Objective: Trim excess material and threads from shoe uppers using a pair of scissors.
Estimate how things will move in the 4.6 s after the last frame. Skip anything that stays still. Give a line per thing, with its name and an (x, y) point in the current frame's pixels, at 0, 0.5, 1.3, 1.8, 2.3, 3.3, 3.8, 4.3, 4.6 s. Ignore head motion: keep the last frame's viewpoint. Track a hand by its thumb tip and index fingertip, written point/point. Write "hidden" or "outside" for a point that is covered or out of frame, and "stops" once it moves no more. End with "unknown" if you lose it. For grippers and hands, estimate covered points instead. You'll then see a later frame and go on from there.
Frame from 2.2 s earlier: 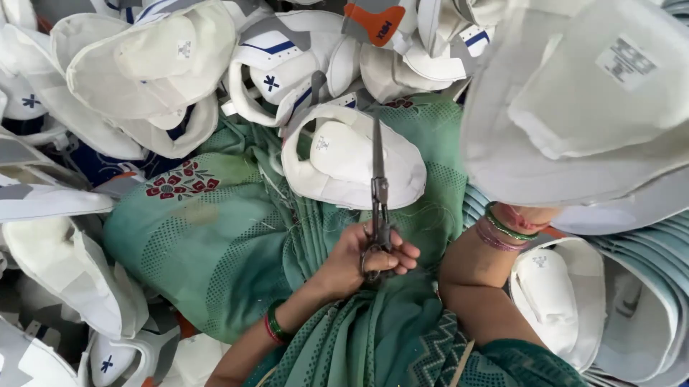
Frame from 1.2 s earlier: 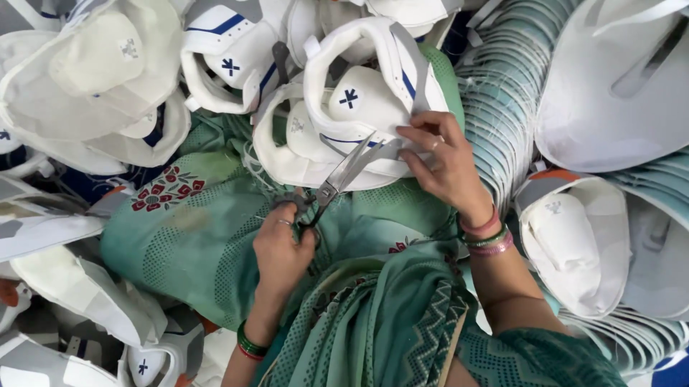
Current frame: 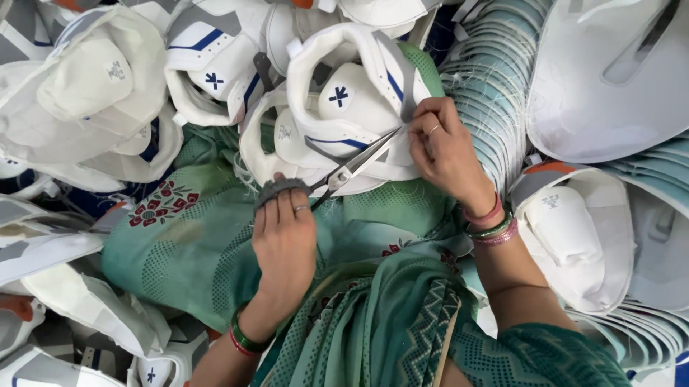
large metal scissors: (339, 178) (337, 180) (299, 180) (324, 155) (334, 121) (315, 166) (343, 100) (257, 159) (200, 231)
white shoe upper with grey, blue and orange trim: (361, 99) (374, 99) (377, 107) (425, 103) (416, 99) (408, 95) (421, 107) (323, 124) (218, 179)
left hand: (297, 207)/(292, 188) (294, 213)/(288, 190) (301, 215)/(288, 205) (378, 190)/(349, 162) (358, 157)/(336, 157) (289, 205)/(282, 187) (368, 140)/(342, 129) (317, 187)/(295, 192) (254, 235)/(236, 231)
right hand: (410, 137)/(413, 131) (446, 113)/(446, 115) (416, 141)/(437, 112) (448, 113)/(444, 96) (398, 134)/(395, 111) (451, 214)/(432, 217) (489, 115)/(495, 103) (432, 129)/(383, 100) (368, 119)/(286, 124)

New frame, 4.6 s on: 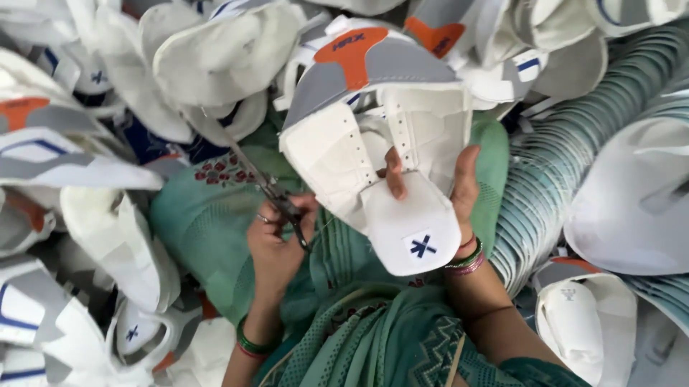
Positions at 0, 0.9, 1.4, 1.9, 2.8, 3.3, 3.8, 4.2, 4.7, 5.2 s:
large metal scissors: (271, 191) (239, 171) outside (289, 117) (369, 171) (374, 171) (384, 171) (384, 166) (372, 163) (397, 163)
white shoe upper with grey, blue and orange trim: (379, 140) (292, 165) hidden hidden hidden hidden hidden hidden hidden hidden
white shoe upper with grey, blue and orange trim: hidden (397, 201) (364, 151) (457, 73) (465, 106) (462, 105) (458, 108) (455, 110) (465, 104) (447, 114)
left hand: (314, 213)/(301, 204) (258, 183)/(236, 191) outside (311, 161)/(312, 149) (345, 196)/(345, 174) (340, 191)/(342, 173) (344, 181)/(348, 169) (340, 176)/(346, 158) (341, 188)/(341, 170) (354, 171)/(360, 154)
right hand: (484, 146)/(400, 129) (389, 169)/(382, 146) (411, 143)/(418, 128) (436, 150)/(433, 134) (456, 163)/(456, 141) (455, 149)/(457, 144) (458, 153)/(462, 151) (458, 153)/(461, 151) (483, 142)/(490, 131) (474, 148)/(475, 147)

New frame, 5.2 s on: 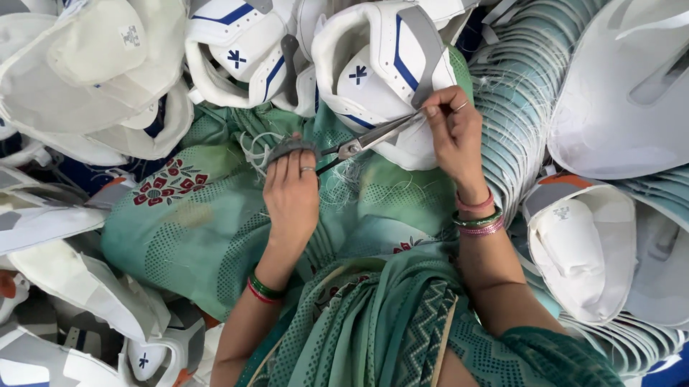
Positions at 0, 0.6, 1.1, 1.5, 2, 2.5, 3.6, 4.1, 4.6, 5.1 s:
large metal scissors: (350, 148) (319, 144) (318, 147) (284, 176) (233, 150) (233, 151) (220, 149) (236, 160) (266, 205) (270, 205)
white shoe upper with grey, blue and orange trim: (388, 81) (385, 76) (381, 73) (336, 118) (346, 132) (344, 136) (316, 132) (319, 129) (342, 106) (342, 108)
left hand: (305, 171)/(305, 151) (300, 185)/(291, 167) (305, 188)/(298, 169) (348, 218)/(323, 183) (313, 213)/(326, 172) (310, 209)/(318, 168) (297, 201)/(302, 166) (311, 213)/(298, 182) (205, 231)/(201, 208) (205, 228)/(205, 207)
right hand: (432, 107)/(433, 106) (392, 131)/(392, 116) (387, 118)/(384, 94) (383, 142)/(386, 136) (388, 172)/(383, 146) (369, 187)/(373, 147) (418, 136)/(409, 129) (352, 191)/(336, 140) (359, 186)/(343, 121) (359, 187)/(340, 123)

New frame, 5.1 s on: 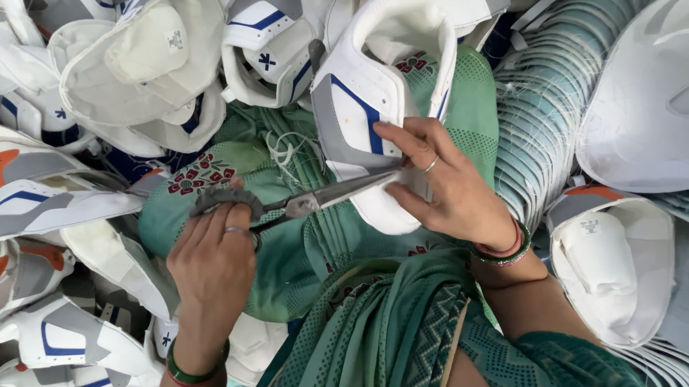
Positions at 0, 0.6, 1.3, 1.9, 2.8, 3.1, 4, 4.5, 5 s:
large metal scissors: (303, 204) (298, 201) (339, 186) (357, 109) (374, 131) (374, 144) (352, 127) (334, 64) (294, 136)
white shoe upper with grey, blue and orange trim: (379, 113) (383, 106) (354, 125) (471, 95) (486, 94) (482, 99) (484, 100) (470, 96) (397, 60)
left hand: (242, 223)/(243, 203) (239, 224)/(242, 200) (357, 217)/(337, 197) (388, 135)/(368, 129) (327, 148)/(331, 124) (327, 153)/(329, 138) (328, 153)/(327, 129) (392, 125)/(374, 108) (333, 158)/(294, 148)
right hand: (390, 191)/(377, 128) (394, 184)/(384, 120) (435, 159)/(414, 119) (576, 88)/(580, 56) (464, 103)/(465, 106) (467, 104)/(469, 107) (461, 118)/(463, 119) (429, 228)/(418, 216) (484, 97)/(429, 59)

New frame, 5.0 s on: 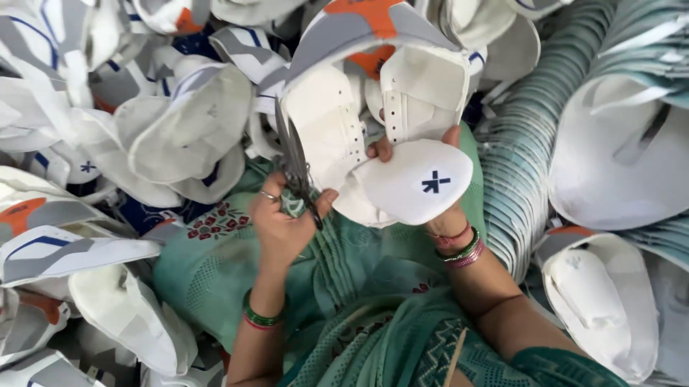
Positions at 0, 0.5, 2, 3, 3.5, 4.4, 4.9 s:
large metal scissors: (298, 172) (192, 125) (152, 187) (304, 165) (262, 179) (270, 182) (332, 179)
white shoe upper with grey, blue and orange trim: (379, 113) (298, 188) (273, 183) (294, 162) (295, 174) (300, 178) (304, 177)
left hand: (331, 190)/(299, 181) (224, 179)/(256, 158) (229, 234)/(239, 191) (277, 196)/(262, 190) (275, 188)/(258, 187) (276, 191)/(256, 186) (288, 192)/(279, 184)
right hand: (446, 137)/(404, 113) (340, 148)/(329, 102) (299, 198)/(302, 128) (307, 176)/(305, 172) (306, 168)/(309, 162) (309, 174)/(312, 163) (315, 181)/(316, 163)

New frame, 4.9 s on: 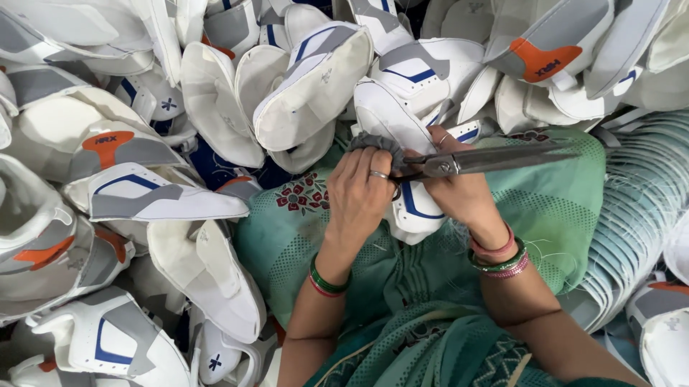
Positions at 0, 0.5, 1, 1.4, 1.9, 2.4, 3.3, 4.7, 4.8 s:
large metal scissors: (439, 166) (352, 140) (361, 119) (374, 133) (367, 140) (376, 148) (271, 115) (277, 105) (277, 105)
white shoe upper with grey, blue and orange trim: (401, 156) (417, 150) (425, 155) (439, 141) (446, 146) (439, 144) (476, 131) (325, 289) (314, 292)
left hand: (385, 168)/(382, 157) (339, 160)/(323, 136) (394, 156)/(364, 144) (354, 167)/(347, 135) (328, 166)/(330, 140) (330, 167)/(334, 143) (297, 143)/(293, 130) (326, 134)/(313, 121) (328, 133)/(315, 121)
right hand: (412, 163)/(417, 144) (452, 134)/(447, 122) (448, 161)/(439, 143) (466, 134)/(467, 128) (468, 139)/(469, 127) (463, 132)/(465, 129) (534, 93)/(529, 49) (389, 279)/(373, 271) (361, 274)/(354, 265)

